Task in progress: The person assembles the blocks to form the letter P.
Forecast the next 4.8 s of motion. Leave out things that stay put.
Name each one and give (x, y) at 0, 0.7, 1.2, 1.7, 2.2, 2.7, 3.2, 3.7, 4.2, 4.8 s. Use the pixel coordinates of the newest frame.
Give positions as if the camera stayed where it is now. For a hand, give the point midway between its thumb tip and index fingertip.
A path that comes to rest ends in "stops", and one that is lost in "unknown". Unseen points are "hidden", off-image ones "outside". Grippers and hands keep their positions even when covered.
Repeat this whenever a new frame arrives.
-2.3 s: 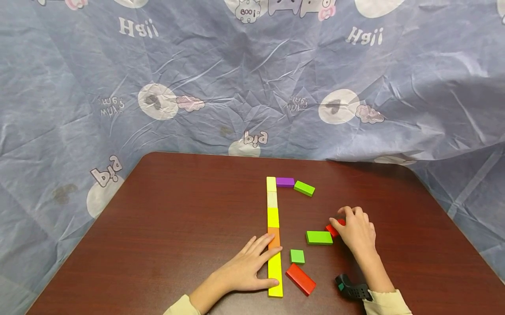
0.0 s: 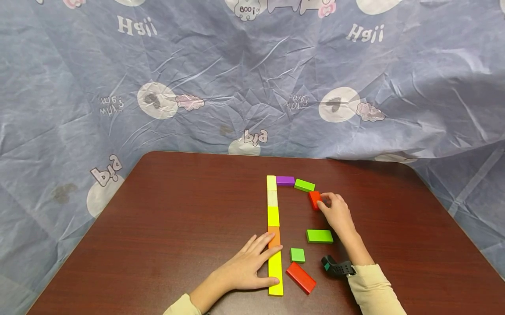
lime green rectangular block: (320, 235) (319, 236) (322, 227) (322, 226) (316, 226) (321, 221) (317, 217) stops
right hand: (325, 200) (318, 238) (323, 227) (324, 225) (320, 224) (326, 218) (323, 214) (321, 212) (323, 210) (306, 227)

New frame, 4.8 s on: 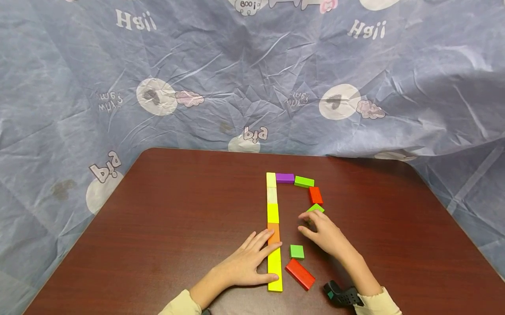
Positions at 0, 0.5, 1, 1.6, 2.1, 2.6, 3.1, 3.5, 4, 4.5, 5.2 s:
small green square block: (297, 252) (295, 242) (289, 222) (285, 218) stops
red rectangular block: (300, 274) (300, 274) (300, 274) (300, 274) (300, 274) (300, 274) (300, 274) (300, 274) (301, 243) (304, 232) (301, 228)
right hand: (306, 224) (296, 242) (291, 223) (287, 220) (289, 221) (297, 227) (292, 221) (298, 239) (303, 246) (307, 237) (310, 224)

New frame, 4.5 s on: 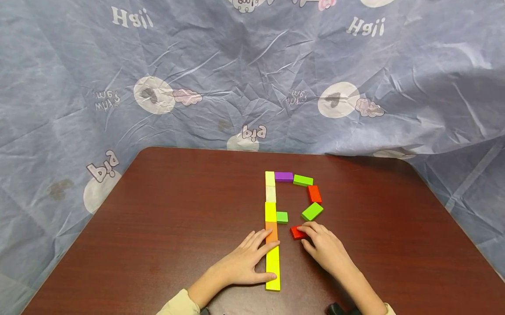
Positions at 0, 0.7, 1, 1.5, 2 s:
lime green rectangular block: (312, 211) (312, 210) (319, 211) stops
right hand: (306, 236) (308, 223) (319, 222) (312, 229) unknown

